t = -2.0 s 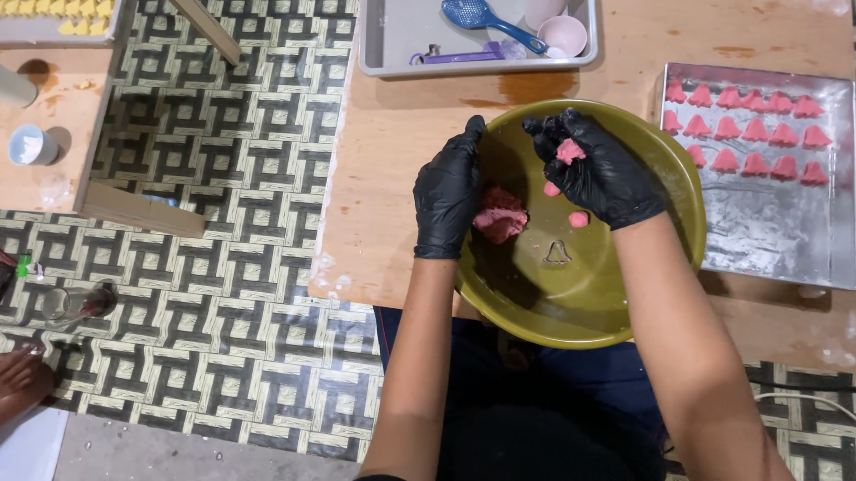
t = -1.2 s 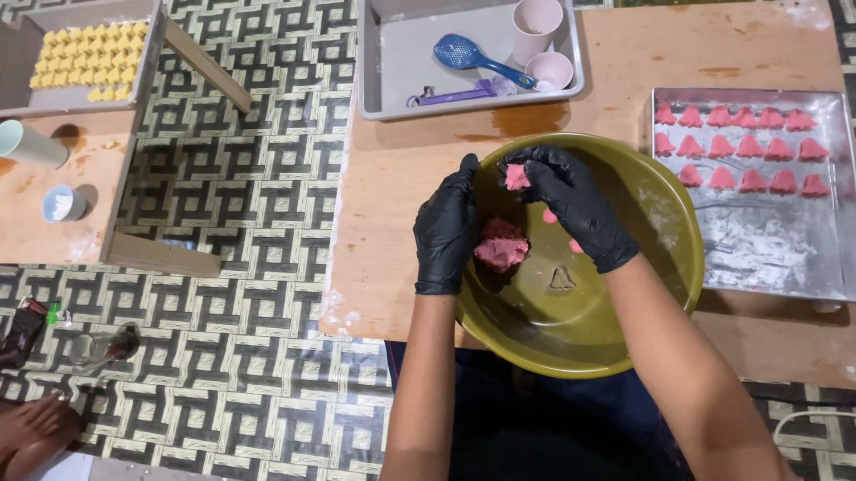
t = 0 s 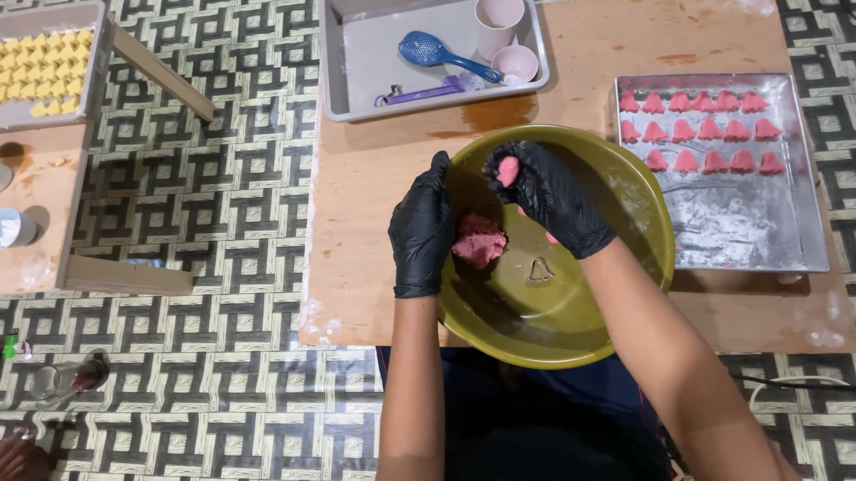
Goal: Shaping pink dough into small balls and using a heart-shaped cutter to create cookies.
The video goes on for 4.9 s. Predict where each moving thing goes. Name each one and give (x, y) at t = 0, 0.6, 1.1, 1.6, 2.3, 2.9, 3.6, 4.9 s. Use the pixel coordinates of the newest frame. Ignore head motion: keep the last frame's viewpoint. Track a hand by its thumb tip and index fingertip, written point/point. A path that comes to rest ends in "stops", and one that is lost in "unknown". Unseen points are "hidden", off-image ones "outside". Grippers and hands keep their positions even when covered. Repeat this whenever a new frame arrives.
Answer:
small pink dough ball: (508, 170) (541, 180) (513, 161) (523, 164) (540, 168) (542, 154) (510, 156) (544, 154)
right hand: (493, 159)/(496, 176) (540, 126)/(535, 168) (514, 137)/(511, 148) (525, 155)/(532, 171) (528, 157)/(529, 161) (550, 133)/(528, 138) (511, 142)/(511, 142) (558, 124)/(528, 140)

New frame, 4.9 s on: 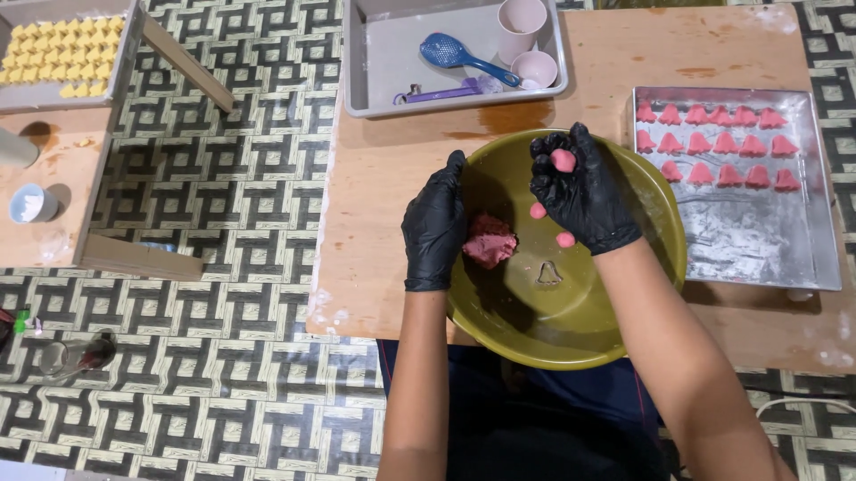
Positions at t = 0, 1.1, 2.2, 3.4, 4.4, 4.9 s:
small pink dough ball: (563, 160) hidden hidden hidden hidden (538, 162)
right hand: (579, 131)/(548, 145) (575, 132)/(579, 166) (559, 138)/(546, 169) (573, 129)/(559, 162) (562, 123)/(562, 161) (545, 154)/(531, 143)

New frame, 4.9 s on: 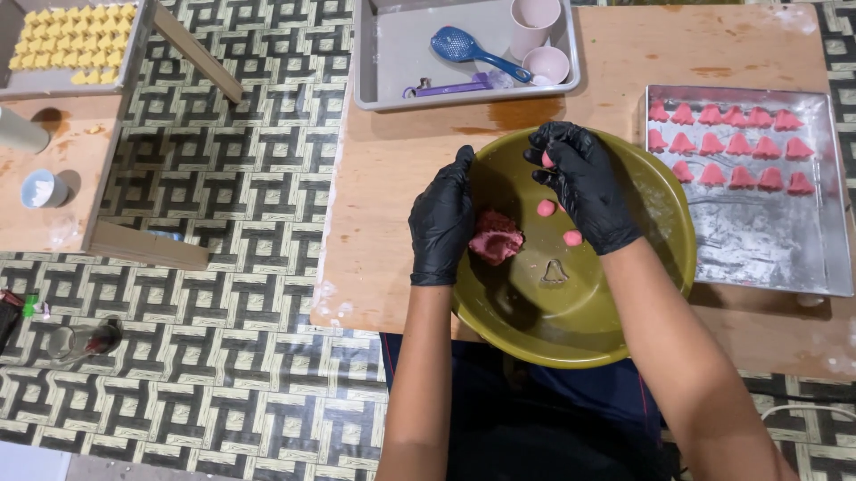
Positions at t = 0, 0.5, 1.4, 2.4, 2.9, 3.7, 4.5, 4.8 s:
small pink dough ball: (548, 159) (563, 164) (561, 160) (550, 161) (563, 164) (584, 170) (578, 158) (581, 168)
right hand: (556, 151)/(542, 140) (568, 149)/(556, 148) (563, 148)/(549, 139) (551, 156)/(533, 152) (556, 132)/(557, 171) (581, 123)/(591, 159) (557, 172)/(562, 145) (583, 123)/(577, 151)

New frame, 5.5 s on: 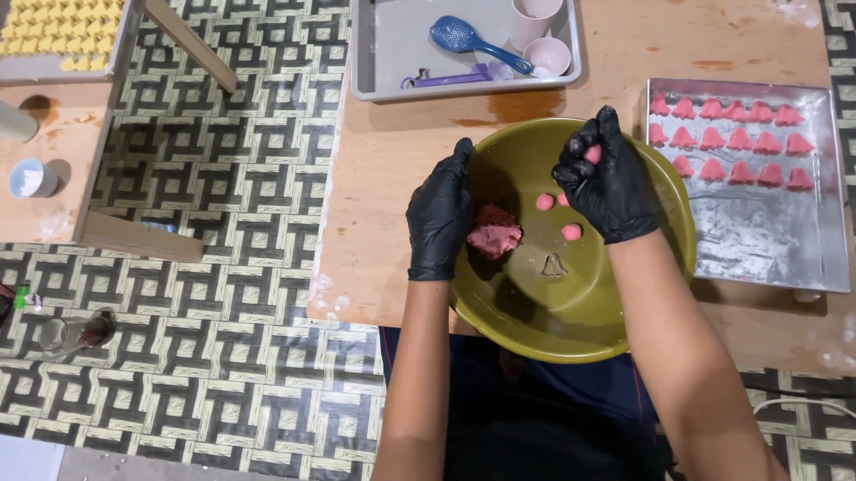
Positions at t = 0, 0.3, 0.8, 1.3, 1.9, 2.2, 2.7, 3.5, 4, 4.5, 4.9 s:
small pink dough ball: (593, 155) (572, 160) (577, 159) (541, 160) (581, 156) (567, 146) (583, 158) (558, 160) (512, 195) stops
right hand: (607, 111)/(595, 142) (586, 109)/(584, 139) (593, 117)/(571, 129) (554, 154)/(542, 128) (594, 111)/(587, 144) (570, 114)/(563, 128) (589, 111)/(590, 152) (556, 140)/(550, 150) (534, 182)/(533, 170) (507, 214)/(504, 196) (514, 219)/(511, 201)

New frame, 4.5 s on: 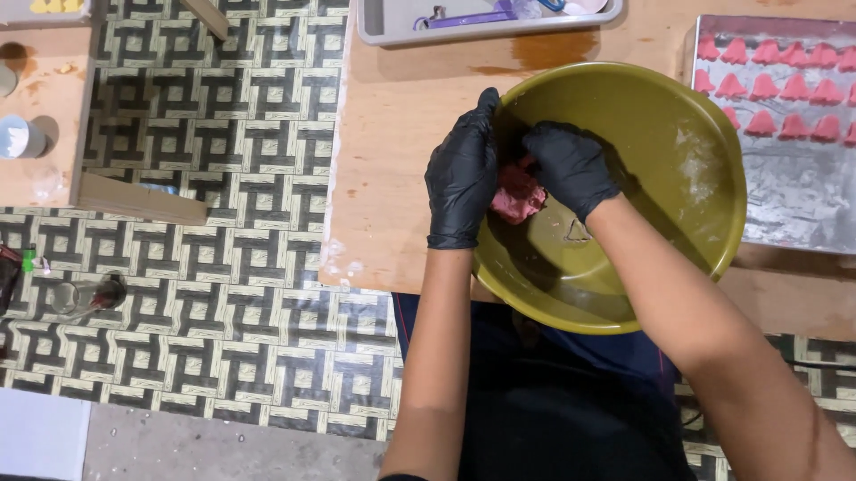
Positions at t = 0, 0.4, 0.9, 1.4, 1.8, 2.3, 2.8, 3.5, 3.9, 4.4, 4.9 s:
small pink dough piece: hidden hidden hidden hidden hidden hidden (529, 158) (614, 130) (644, 139) (604, 112) (624, 119)
right hand: (528, 164)/(526, 145) (537, 169)/(534, 150) (532, 184)/(530, 165) (530, 170)/(533, 174) (534, 156)/(530, 150) (533, 177)/(532, 156) (531, 159)/(535, 156) (652, 91)/(620, 108) (663, 86)/(660, 135) (625, 93)/(605, 112) (673, 79)/(665, 140)

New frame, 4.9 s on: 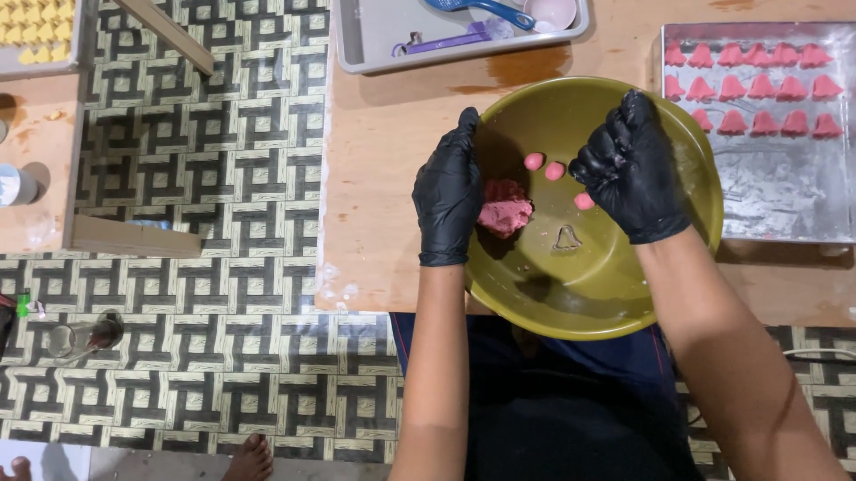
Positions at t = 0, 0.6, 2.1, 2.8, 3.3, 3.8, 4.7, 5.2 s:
small pink dough piece: (595, 131) (620, 139) (536, 155) (530, 157) (596, 116) hidden hidden (597, 110)
right hand: (636, 91)/(635, 148) (636, 96)/(629, 123) (545, 149)/(544, 144) (522, 163)/(526, 154) (616, 73)/(586, 96) (641, 69)/(643, 120) (649, 68)/(637, 125) (625, 73)/(589, 70)

